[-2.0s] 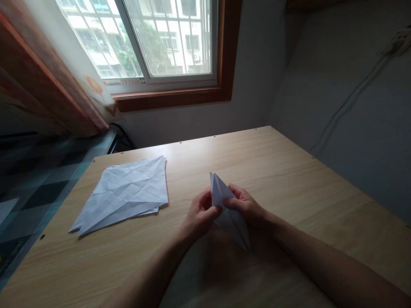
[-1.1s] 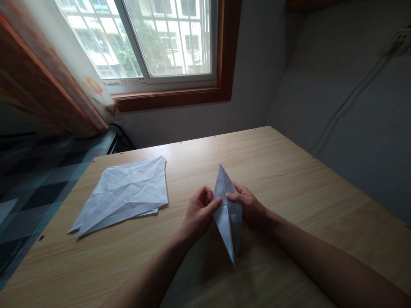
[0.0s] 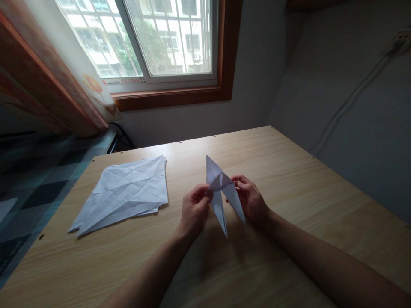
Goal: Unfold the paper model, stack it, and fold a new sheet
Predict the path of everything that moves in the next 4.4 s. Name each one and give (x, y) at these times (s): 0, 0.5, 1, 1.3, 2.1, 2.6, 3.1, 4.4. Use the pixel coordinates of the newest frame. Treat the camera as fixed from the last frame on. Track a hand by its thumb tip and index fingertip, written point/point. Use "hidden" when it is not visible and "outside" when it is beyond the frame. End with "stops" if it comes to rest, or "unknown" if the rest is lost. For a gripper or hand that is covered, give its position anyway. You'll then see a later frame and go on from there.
white creased origami paper: (222, 190) (222, 192) (222, 191) (222, 192) (208, 193) (217, 188) (220, 188) (208, 180)
left hand: (215, 192)/(216, 190) (210, 198)/(220, 198) (222, 198)/(219, 188) (217, 193)/(216, 194) (191, 180)/(197, 189) (223, 199)/(210, 174) (215, 192)/(213, 180) (194, 183)/(188, 180)
right hand: (235, 181)/(231, 182) (230, 184)/(231, 184) (227, 189)/(231, 178) (233, 181)/(230, 181) (221, 195)/(216, 197) (231, 191)/(225, 180) (228, 190)/(227, 189) (244, 179)/(243, 180)

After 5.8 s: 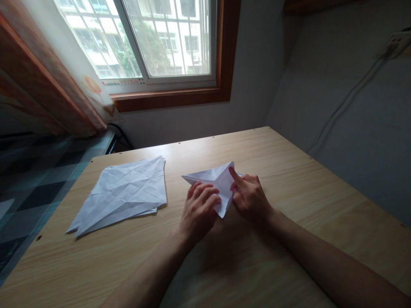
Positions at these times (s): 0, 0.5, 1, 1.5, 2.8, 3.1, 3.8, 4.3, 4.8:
white creased origami paper: (217, 184) (214, 183) (218, 182) (212, 187) (118, 188) stops
left hand: (214, 203)/(221, 205) (229, 219)/(220, 212) (206, 195)/(208, 195) (190, 180)/(185, 177) (104, 187)/(75, 180) (149, 176)/(139, 165) (90, 164)/(108, 148) outside/(213, 228) (211, 301)/(216, 230)
right hand: (236, 189)/(229, 165) (236, 189)/(231, 174) (263, 172)/(241, 180) (235, 184)/(236, 177) (246, 170)/(249, 177) (246, 171)/(248, 178) (281, 153)/(267, 157) (258, 278)/(231, 211) (255, 276)/(230, 217)

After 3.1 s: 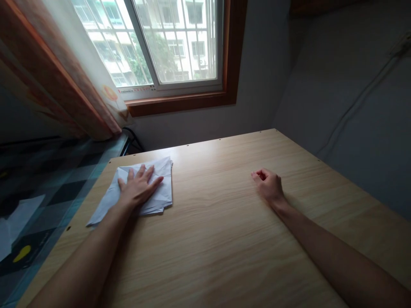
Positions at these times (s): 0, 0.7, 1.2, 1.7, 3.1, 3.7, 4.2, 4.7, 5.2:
white creased origami paper: (139, 186) (139, 186) (139, 186) (139, 186) (201, 187) (222, 197) (219, 193) (220, 190) (218, 179)
left hand: (161, 176)/(151, 165) (114, 164)/(126, 150) (217, 300)/(220, 225) (219, 293)/(222, 227) (226, 215)/(224, 204) (228, 204)/(217, 179) (212, 187)/(201, 169) (208, 181)/(192, 161) (193, 180)/(195, 174)
right hand: (252, 172)/(254, 179) (287, 155)/(272, 159) (264, 274)/(237, 210) (260, 273)/(236, 216) (265, 208)/(259, 200) (232, 215)/(227, 176) (235, 185)/(236, 167) (232, 174)/(233, 172) (249, 175)/(254, 170)

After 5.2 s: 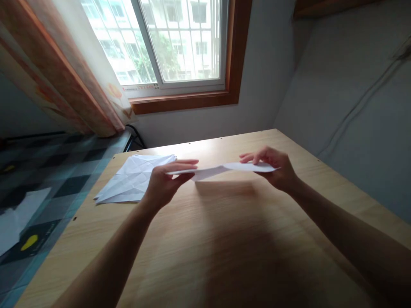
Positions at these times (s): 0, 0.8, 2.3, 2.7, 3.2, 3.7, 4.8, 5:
white creased origami paper: (220, 170) (212, 188) (215, 188) (212, 187) (209, 189) stops
left hand: (195, 175)/(197, 169) (190, 197)/(190, 187) (217, 208)/(221, 187) (228, 228)/(231, 197) (217, 206)/(219, 207) (210, 197)/(215, 189) (218, 213)/(221, 192) (215, 204)/(219, 197)
right hand: (249, 171)/(254, 167) (241, 187)/(240, 184) (236, 204)/(236, 180) (238, 208)/(231, 208) (228, 214)/(219, 205) (230, 191)/(225, 178) (250, 208)/(240, 193) (243, 202)/(239, 196)

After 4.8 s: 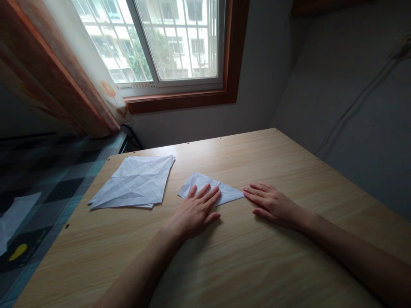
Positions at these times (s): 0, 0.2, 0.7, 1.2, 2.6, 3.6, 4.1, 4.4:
white creased origami paper: (211, 190) (209, 189) (209, 189) (211, 175) (221, 201) (220, 197) stops
left hand: (219, 216)/(222, 194) (216, 207)/(220, 199) (215, 207)/(218, 203) (210, 184)/(203, 180) (212, 199)/(214, 183) (215, 204)/(217, 185) (222, 208)/(228, 194) (221, 206)/(226, 191)
right hand: (252, 210)/(242, 195) (245, 204)/(240, 198) (242, 188)/(236, 183) (234, 210)/(228, 193) (241, 211)/(225, 207) (232, 193)/(228, 187) (243, 188)/(239, 186) (238, 199)/(229, 194)

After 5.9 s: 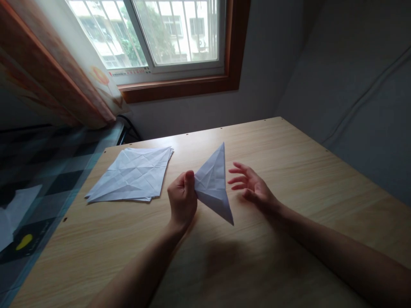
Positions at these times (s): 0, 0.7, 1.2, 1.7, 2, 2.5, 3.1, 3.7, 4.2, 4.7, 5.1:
white creased origami paper: (215, 182) (219, 180) (221, 181) (220, 183) (229, 179) (220, 190) (218, 194) (220, 193) stops
left hand: (192, 171)/(192, 192) (235, 203)/(213, 167) (230, 202)/(215, 167) (230, 201)/(214, 166) (234, 209)/(227, 172) (208, 194)/(213, 167) (215, 202)/(217, 182) (213, 199)/(212, 178) (218, 206)/(210, 182) (216, 214)/(217, 205) (212, 205)/(214, 206)
right hand: (242, 192)/(233, 166) (220, 183)/(220, 173) (217, 190)/(217, 172) (221, 186)/(217, 173) (225, 181)/(226, 174) (232, 179)/(221, 174) (221, 202)/(218, 184) (231, 213)/(229, 182) (231, 231)/(221, 198) (233, 212)/(234, 210) (232, 209)/(238, 211)

